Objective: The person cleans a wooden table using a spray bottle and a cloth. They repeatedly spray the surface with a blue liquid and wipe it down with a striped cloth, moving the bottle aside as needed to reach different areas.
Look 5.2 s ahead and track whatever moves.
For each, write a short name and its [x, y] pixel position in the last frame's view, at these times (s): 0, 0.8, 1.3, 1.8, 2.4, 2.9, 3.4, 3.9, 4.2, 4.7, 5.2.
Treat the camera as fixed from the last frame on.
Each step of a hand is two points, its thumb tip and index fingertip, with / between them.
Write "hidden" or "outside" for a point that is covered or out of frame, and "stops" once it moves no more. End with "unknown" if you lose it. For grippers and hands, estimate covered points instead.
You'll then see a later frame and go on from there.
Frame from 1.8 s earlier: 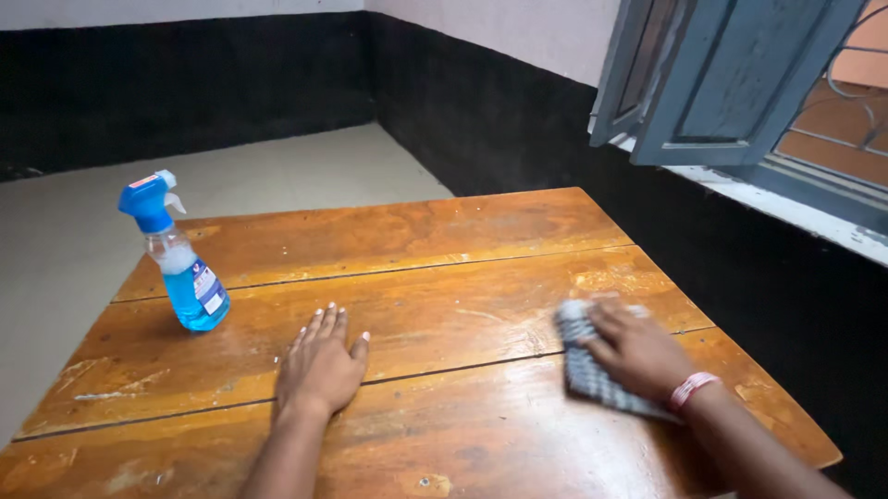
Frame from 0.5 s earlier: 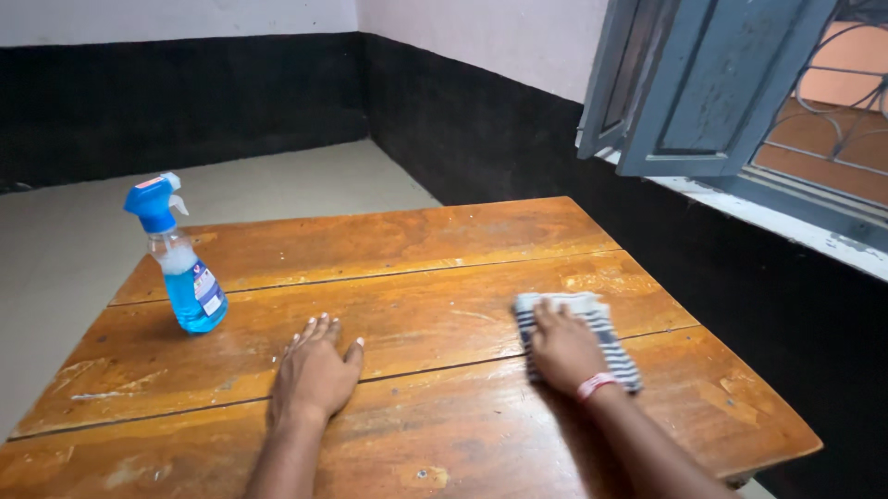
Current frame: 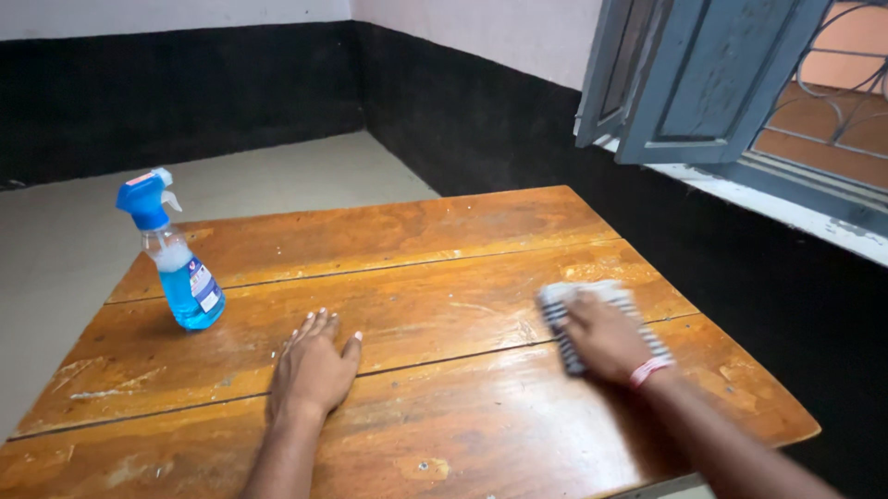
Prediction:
striped cloth: [602, 328] [604, 339] [519, 375] [641, 336] [624, 336] [557, 363] [584, 352] [474, 410] [649, 335] [625, 387] [704, 372]
left hand: [354, 336]/[331, 314] [356, 336]/[333, 314] [355, 338]/[333, 317] [352, 340]/[332, 320] [354, 339]/[332, 319] [351, 341]/[333, 322] [351, 342]/[333, 321] [344, 342]/[328, 323] [346, 343]/[328, 323] [344, 340]/[325, 321] [339, 347]/[318, 324]
right hand: [564, 316]/[566, 294] [569, 333]/[567, 306] [490, 375]/[477, 342] [599, 314]/[601, 293] [574, 323]/[579, 299] [535, 342]/[543, 331] [560, 330]/[569, 322] [455, 414]/[451, 381] [623, 314]/[636, 302] [591, 378]/[584, 333] [655, 347]/[671, 313]

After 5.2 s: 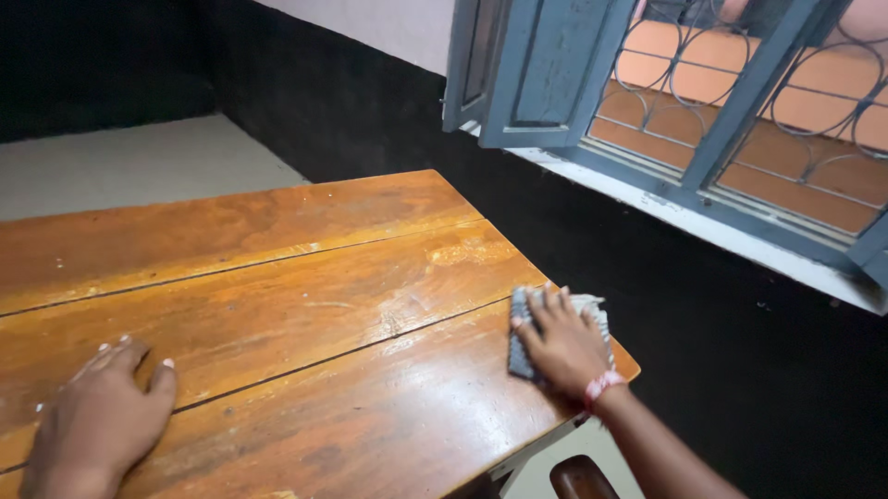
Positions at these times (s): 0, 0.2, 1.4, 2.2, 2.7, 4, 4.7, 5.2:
striped cloth: [558, 335] [556, 364] [443, 309] [448, 306] [299, 442] [146, 358] [226, 346] [117, 403]
left hand: [162, 368]/[131, 344] [167, 360]/[137, 338] [170, 359]/[143, 340] [170, 361]/[146, 343] [170, 361]/[145, 342] [253, 342]/[213, 311] [301, 366]/[284, 328] [222, 403]/[160, 354]
right hand: [515, 318]/[529, 283] [521, 349]/[526, 308] [403, 297]/[418, 264] [407, 293]/[432, 272] [260, 477]/[236, 425] [392, 309]/[400, 288] stops

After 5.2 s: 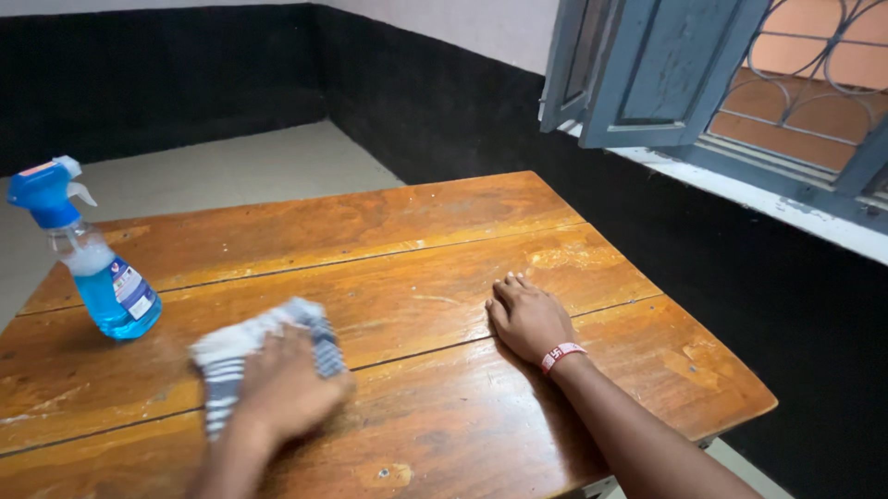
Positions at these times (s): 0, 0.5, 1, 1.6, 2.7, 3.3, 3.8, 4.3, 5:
striped cloth: [268, 363] [146, 369] [88, 408] [45, 397] [4, 470] [63, 446] [308, 386] [388, 388] [384, 349]
left hand: [346, 374]/[297, 327] [224, 344]/[188, 312] [173, 387]/[118, 359] [142, 364]/[94, 335] [104, 402]/[22, 392] [146, 404]/[94, 374] [361, 371]/[338, 327] [442, 384]/[422, 333] [370, 265]/[358, 246]
right hand: [491, 300]/[498, 289] [490, 299]/[497, 286] [493, 297]/[500, 282] [492, 299]/[501, 282] [492, 301]/[501, 289] [491, 297]/[498, 285] [493, 299]/[500, 286] [493, 300]/[501, 294] [379, 271]/[378, 263]

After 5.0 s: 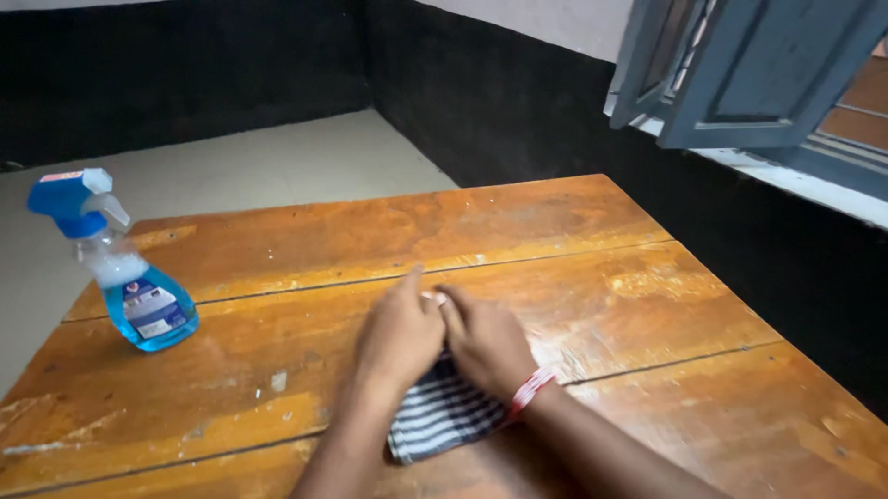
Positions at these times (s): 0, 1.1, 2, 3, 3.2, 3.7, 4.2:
striped cloth: [444, 395] [434, 336] [444, 337] [513, 273] [494, 296] [488, 285] [430, 314]
left hand: [431, 294]/[417, 267] [356, 260]/[359, 260] [314, 288]/[328, 284] [313, 284]/[329, 283] [317, 283]/[332, 284] stops
right hand: [442, 303]/[439, 290] [406, 329]/[398, 288] [422, 326]/[400, 300] [465, 260]/[483, 232] [446, 300]/[465, 259] [449, 274]/[460, 248] [392, 345]/[383, 315]

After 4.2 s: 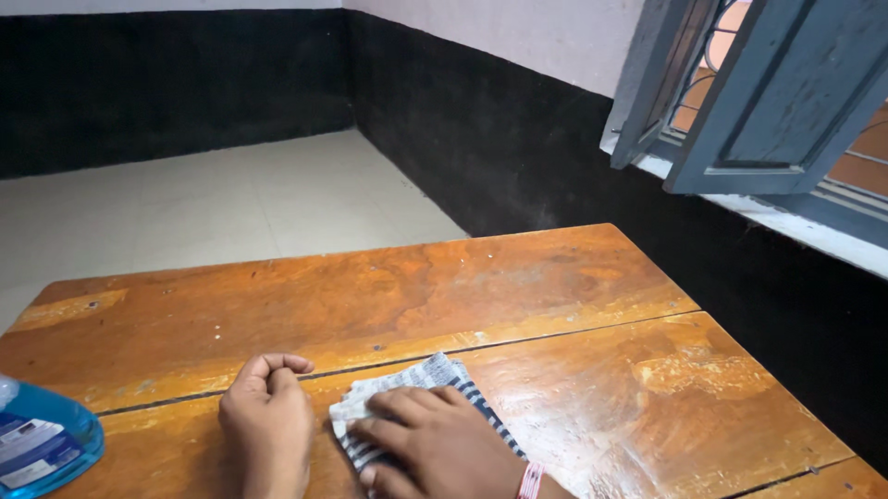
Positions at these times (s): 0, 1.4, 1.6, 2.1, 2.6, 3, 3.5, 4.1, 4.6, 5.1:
striped cloth: [423, 423] [652, 342] [511, 332] [374, 325] [490, 257] [638, 260] [642, 299] [546, 398] [542, 397] [328, 436]
blue spray bottle: [28, 427] [28, 427] [28, 427] [28, 427] [28, 427] [28, 427] [28, 427] [28, 427] outside outside
left hand: [280, 374]/[305, 369] [304, 365]/[322, 366] [303, 363]/[319, 361] [305, 353]/[304, 349] [306, 353]/[309, 347] [313, 354]/[311, 347] [312, 353]/[294, 339] [134, 337]/[41, 318] [113, 382]/outside [94, 362]/outside
right hand: [373, 475]/[362, 422] [602, 321]/[621, 292] [461, 325]/[477, 290] [325, 330]/[317, 287] [450, 248]/[458, 224] [604, 252]/[603, 234] [607, 289]/[611, 261] [487, 391]/[483, 336] [484, 387]/[481, 329] [272, 449]/[252, 389]

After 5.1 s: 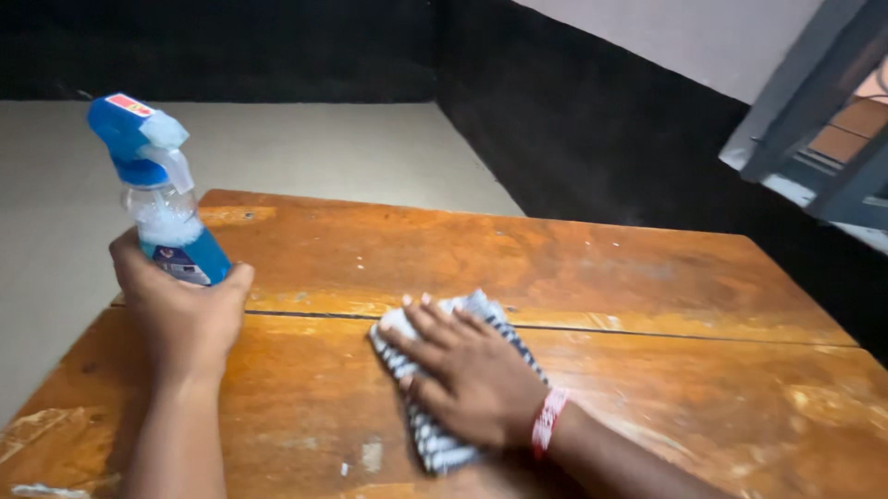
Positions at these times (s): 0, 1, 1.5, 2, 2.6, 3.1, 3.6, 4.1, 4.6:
striped cloth: [455, 377] [281, 264] [466, 228] [437, 314] [646, 280] [623, 294] [612, 282] [560, 298] [402, 314]
blue spray bottle: [166, 215] [170, 230] [179, 222] [198, 221] [225, 220] [236, 218] [241, 215] [250, 213] [257, 205]
left hand: [243, 265]/[147, 221] [229, 272]/[147, 234] [240, 276]/[144, 226] [261, 275]/[160, 226] [265, 271]/[228, 235] [286, 259]/[255, 247] [291, 261]/[255, 247] [300, 260]/[231, 232] [303, 265]/[271, 253]
right hand: [406, 378]/[385, 319] [232, 275]/[218, 234] [427, 206]/[436, 184] [385, 317]/[390, 264] [605, 258]/[615, 239] [586, 269]/[597, 266] [559, 268]/[579, 233] [513, 277]/[518, 239] [338, 318]/[344, 262]

